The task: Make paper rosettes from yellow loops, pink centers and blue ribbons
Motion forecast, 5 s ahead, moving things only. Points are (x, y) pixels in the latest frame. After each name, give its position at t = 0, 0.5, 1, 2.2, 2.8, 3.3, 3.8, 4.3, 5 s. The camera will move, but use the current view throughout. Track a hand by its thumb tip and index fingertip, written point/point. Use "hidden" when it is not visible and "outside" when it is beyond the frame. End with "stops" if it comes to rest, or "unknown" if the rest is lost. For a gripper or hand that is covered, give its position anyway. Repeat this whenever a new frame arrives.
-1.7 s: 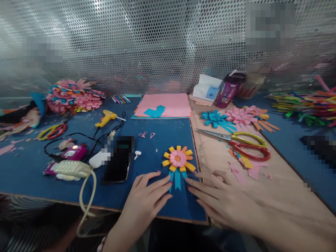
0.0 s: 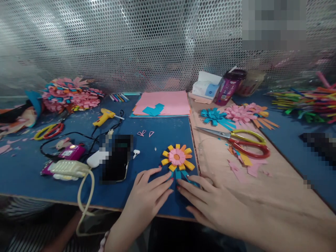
left hand: (168, 189)/(175, 180) (173, 196)/(181, 186) (168, 179)/(175, 171) (171, 172)/(175, 168) (172, 176)/(175, 173) (169, 171)/(174, 168) (169, 171)/(174, 166) (171, 170)/(176, 164) (177, 187)/(180, 180)
right hand: (186, 206)/(178, 189) (197, 196)/(186, 184) (186, 202)/(179, 186) (185, 201)/(178, 186) (188, 171)/(185, 168) (187, 170)/(183, 167) (187, 169)/(183, 167) (187, 168)/(182, 166) (191, 176)/(187, 174)

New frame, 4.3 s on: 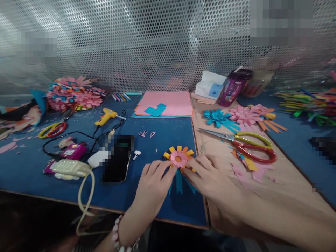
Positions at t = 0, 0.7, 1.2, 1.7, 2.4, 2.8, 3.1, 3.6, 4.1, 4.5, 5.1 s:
left hand: (172, 172)/(177, 166) (177, 191)/(181, 184) (179, 200)/(184, 190) stops
right hand: (188, 171)/(184, 169) (193, 180)/(188, 177) (199, 200)/(189, 188) (200, 200)/(189, 189) (193, 182)/(194, 178) (184, 172)/(189, 167) (186, 171)/(189, 168) (186, 171)/(187, 169) (189, 173)/(189, 167) (195, 172)/(198, 169) (196, 170)/(197, 168)

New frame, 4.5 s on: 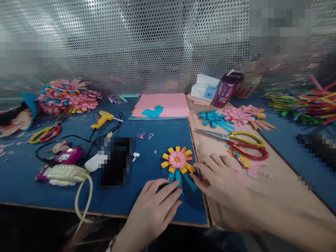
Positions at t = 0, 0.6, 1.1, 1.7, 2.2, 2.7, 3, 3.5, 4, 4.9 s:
left hand: (178, 201)/(183, 191) (178, 201)/(184, 191) (167, 188)/(167, 169) (170, 188)/(169, 167) (166, 190)/(170, 175) (165, 191)/(173, 184) (169, 195)/(177, 186) (170, 197)/(178, 188) (171, 198)/(178, 189) (169, 198)/(177, 192)
right hand: (194, 171)/(196, 169) (195, 170)/(196, 167) (196, 154)/(189, 149) (199, 153)/(188, 152) (198, 158)/(190, 153) (196, 189)/(187, 183) (196, 189)/(186, 182) (191, 171)/(187, 171) (192, 171)/(186, 171) (154, 135)/(154, 135)

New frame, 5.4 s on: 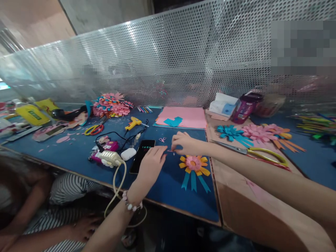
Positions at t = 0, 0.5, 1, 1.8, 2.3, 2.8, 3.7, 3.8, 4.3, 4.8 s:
small pink triangular paper loop: (171, 143) (171, 147) (182, 145) (192, 150) (192, 152) stops
left hand: (165, 154)/(168, 148) (167, 151)/(168, 152) (178, 160)/(177, 154) (185, 176)/(188, 170) (185, 177)/(189, 171) (185, 177)/(188, 171) (178, 171)/(183, 170) (178, 171)/(183, 170) (168, 163)/(169, 156) (174, 168)/(178, 170)
right hand: (175, 151)/(174, 152) (179, 146)/(173, 144) (185, 143)/(184, 145) (193, 150)/(193, 151) (192, 150)/(193, 151) (189, 143)/(189, 145) (161, 137)/(160, 138) (160, 138)/(161, 139) (162, 137)/(163, 138) (161, 143)/(159, 143)

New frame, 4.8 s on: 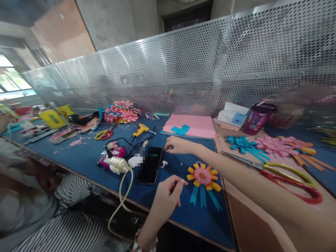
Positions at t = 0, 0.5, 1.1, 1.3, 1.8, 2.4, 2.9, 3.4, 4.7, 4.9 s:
white wireless earbud: (164, 164) (165, 164) (168, 160) (168, 160) (170, 157) (170, 156) (169, 156) (158, 153) hidden hidden
white earbud charging case: (135, 161) (135, 161) (135, 161) (135, 161) (139, 159) (153, 151) (158, 157) (157, 160) (157, 148) (158, 141)
left hand: (182, 180)/(187, 183) (182, 181)/(187, 185) (184, 182)/(188, 188) (183, 182)/(187, 187) (137, 163)/(137, 159) (165, 162)/(160, 144) (164, 165)/(156, 154) (164, 165)/(154, 155) (161, 163)/(150, 149) (155, 160)/(153, 154)
right hand: (168, 152)/(167, 152) (167, 165)/(165, 163) (168, 162)/(168, 162) (169, 161)/(168, 160) (171, 157)/(170, 156) (157, 153)/(157, 151) (168, 156)/(166, 152) (159, 156)/(158, 153) (158, 148)/(156, 142) (158, 139)/(158, 135)

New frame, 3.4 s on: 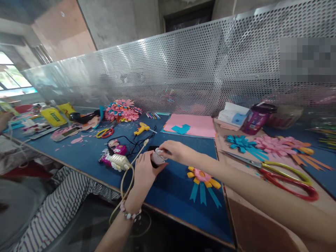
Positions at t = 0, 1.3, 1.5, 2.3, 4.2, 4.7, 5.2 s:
white earbud charging case: (158, 157) (158, 146) (158, 140) stops
left hand: (165, 163)/(155, 153) (161, 161)/(151, 147) (156, 158)/(154, 152) (182, 173)/(186, 169) (175, 171)/(178, 169) stops
right hand: (160, 153)/(159, 151) (158, 146)/(157, 140) (158, 138)/(159, 134) (180, 146)/(177, 147) unknown

